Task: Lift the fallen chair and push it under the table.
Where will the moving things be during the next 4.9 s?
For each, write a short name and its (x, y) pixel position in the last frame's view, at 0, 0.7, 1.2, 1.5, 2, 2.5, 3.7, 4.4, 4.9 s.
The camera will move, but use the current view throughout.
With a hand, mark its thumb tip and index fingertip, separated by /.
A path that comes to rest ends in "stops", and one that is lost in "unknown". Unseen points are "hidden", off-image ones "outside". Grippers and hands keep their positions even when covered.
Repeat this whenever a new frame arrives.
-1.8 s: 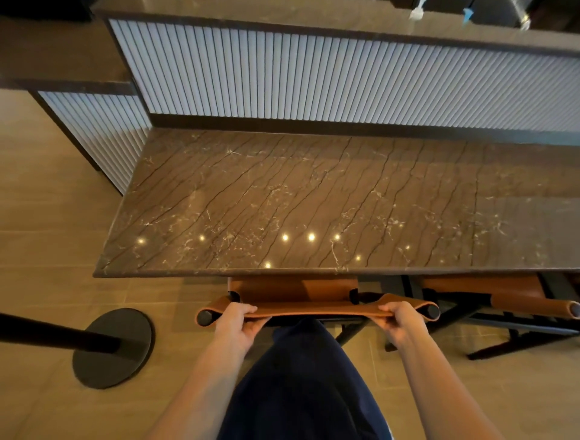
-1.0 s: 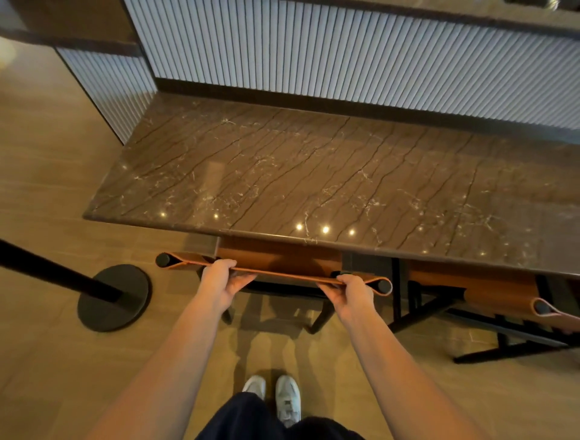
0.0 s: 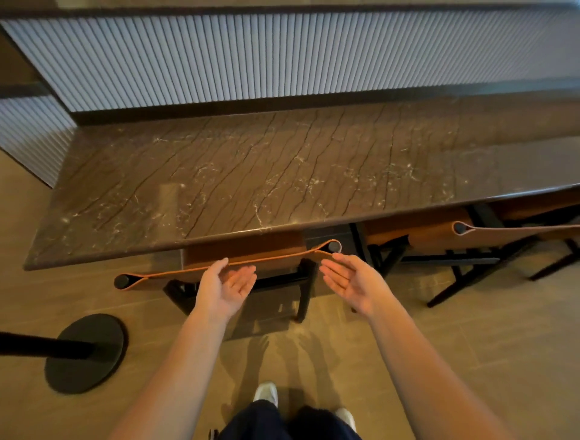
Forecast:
tan leather chair with black legs: (517, 236) (517, 236) (517, 236) (514, 236) (495, 235) (479, 233) (460, 233) (445, 230) (440, 235)
left hand: (233, 261)/(238, 267) (424, 279)/(430, 282) (487, 225)/(460, 239) (480, 221)/(459, 232) (469, 233)/(448, 230) (452, 239)/(439, 235) (436, 237)/(422, 232) (423, 229)/(409, 228) (476, 220)/(462, 225)
right hand: (344, 258)/(330, 258) (557, 303)/(535, 297) (574, 246)/(555, 250) (562, 225)/(545, 236) (549, 226)/(538, 223) (528, 220)/(522, 212) (514, 217)/(504, 212) (501, 214)/(490, 213) (570, 216)/(551, 218)

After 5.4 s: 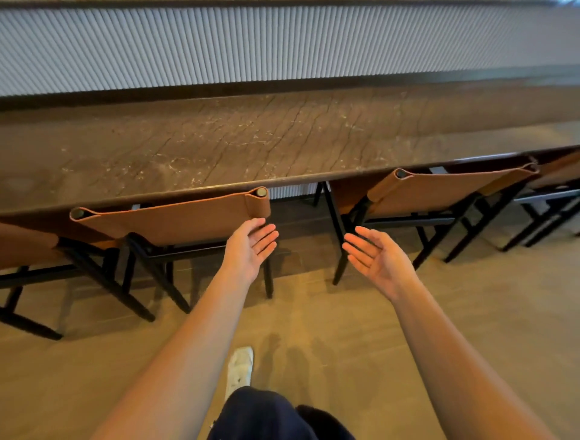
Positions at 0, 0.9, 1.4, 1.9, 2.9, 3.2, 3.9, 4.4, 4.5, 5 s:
tan leather chair with black legs: (458, 189) (458, 189) (458, 189) (439, 194) (388, 199) (388, 200) (380, 204) (380, 202) (379, 202) (357, 206)
left hand: (257, 220)/(266, 221) (406, 174)/(403, 187) (429, 168)/(412, 179) (415, 186)/(411, 180) (371, 185)/(360, 184) (373, 185)/(366, 181) (372, 183)/(363, 182) (382, 173)/(369, 179) (395, 176)/(380, 179) (530, 155)/(525, 155)
right hand: (372, 233)/(356, 229) (479, 192)/(463, 197) (481, 172)/(473, 181) (476, 183)/(469, 182) (432, 176)/(426, 174) (434, 176)/(428, 174) (430, 175)/(424, 176) (452, 167)/(441, 175) (466, 167)/(451, 175) outside/(563, 174)

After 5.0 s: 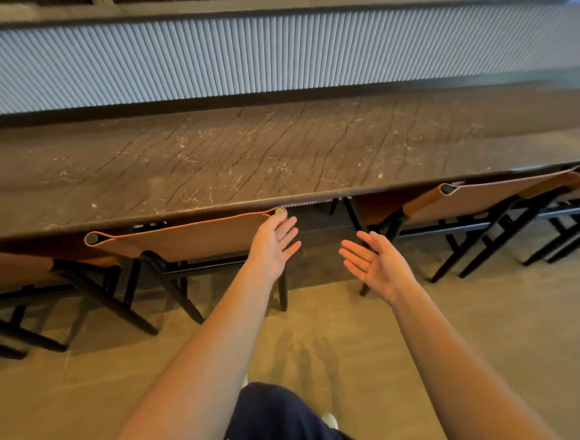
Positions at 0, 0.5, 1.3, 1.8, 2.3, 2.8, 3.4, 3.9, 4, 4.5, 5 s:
tan leather chair with black legs: (498, 193) (498, 193) (498, 193) (472, 204) (465, 210) (443, 220) (397, 219) (398, 217) (397, 217) (398, 215) (382, 219)
left hand: (284, 215)/(291, 212) (401, 212)/(411, 215) (490, 183)/(463, 198) (474, 182)/(456, 190) (475, 194)/(460, 190) (450, 205)/(443, 199) (399, 200)/(382, 200) (400, 197)/(394, 196) (402, 197)/(390, 196) (422, 191)/(412, 193) (535, 189)/(531, 187)
right hand: (368, 235)/(356, 234) (499, 241)/(482, 238) (537, 186)/(527, 195) (526, 178)/(518, 184) (520, 188)/(511, 185) (501, 199)/(495, 194) (452, 195)/(450, 190) (453, 193)/(448, 189) (453, 192)/(448, 190) (484, 184)/(476, 189) outside

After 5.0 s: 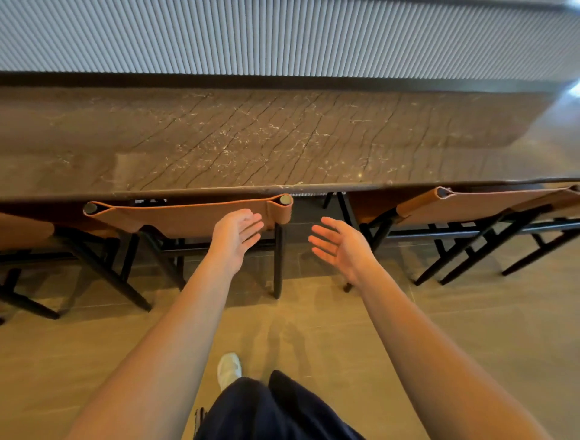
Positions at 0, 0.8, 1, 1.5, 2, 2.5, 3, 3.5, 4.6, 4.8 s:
tan leather chair with black legs: (494, 203) (494, 203) (494, 203) (494, 203) (469, 208) (445, 217) (406, 215) (400, 214) (375, 218) (375, 218)
left hand: (249, 213)/(253, 210) (443, 215)/(452, 214) (461, 201)/(463, 204) (481, 193)/(457, 200) (462, 196)/(448, 195) (438, 209)/(423, 206) (397, 203)/(387, 201) (393, 197)/(381, 195) outside outside
right hand: (329, 221)/(322, 219) (525, 241)/(509, 236) (534, 222)/(519, 221) (538, 201)/(524, 205) (532, 187)/(528, 190) (513, 201)/(501, 199) (470, 197)/(464, 193) (463, 196)/(457, 194) outside outside

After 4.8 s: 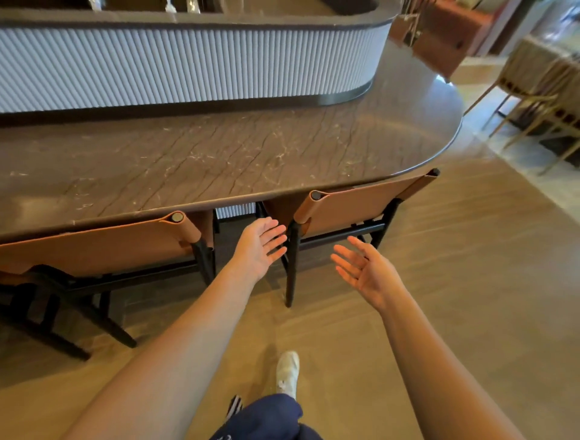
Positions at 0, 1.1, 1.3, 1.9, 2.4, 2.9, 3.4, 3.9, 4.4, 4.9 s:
tan leather chair with black legs: (367, 201) (358, 208) (355, 211) (337, 219) (316, 214) (318, 209) (314, 212) stops
left hand: (269, 221)/(280, 223) (334, 185)/(332, 193) (338, 197)/(330, 196) (316, 207)/(305, 204) (289, 202)/(276, 202) (289, 198)/(283, 197) (336, 188)/(328, 195) (446, 174)/(450, 178) (524, 136)/(524, 145) (546, 93)/(549, 103)
right hand: (355, 244)/(347, 239) (394, 180)/(388, 187) (396, 183)/(389, 187) (378, 195)/(373, 195) (354, 191)/(349, 194) (354, 188)/(350, 193) (387, 185)/(378, 188) (515, 191)/(505, 189) outside outside

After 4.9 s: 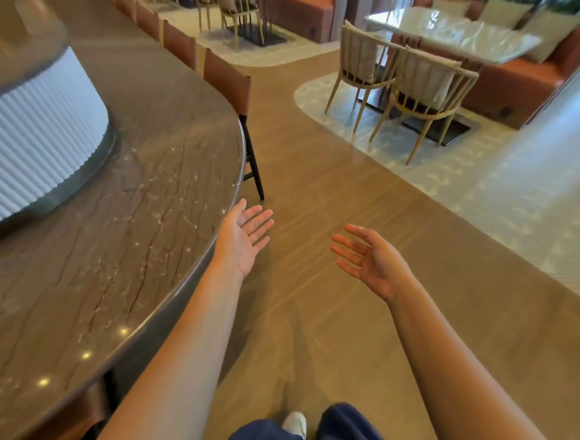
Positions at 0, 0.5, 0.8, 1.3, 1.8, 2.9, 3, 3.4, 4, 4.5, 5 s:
left hand: (247, 200)/(266, 207) (280, 128)/(292, 134) (285, 107)/(295, 113) (269, 74)/(278, 79) (268, 53)/(275, 58) (231, 52)/(235, 71) (228, 55)/(233, 72) (222, 60)/(225, 74) (228, 78)/(228, 82) (234, 78)/(229, 85) (226, 74)/(223, 83)
right hand: (356, 229)/(343, 226) (351, 144)/(342, 146) (343, 117)/(335, 120) (317, 81)/(311, 83) (311, 59)/(306, 61) (248, 38)/(246, 41) (241, 38)/(240, 41) (223, 43)/(223, 49) (211, 59)/(213, 66) (217, 65)/(213, 64) (211, 62)/(207, 61)

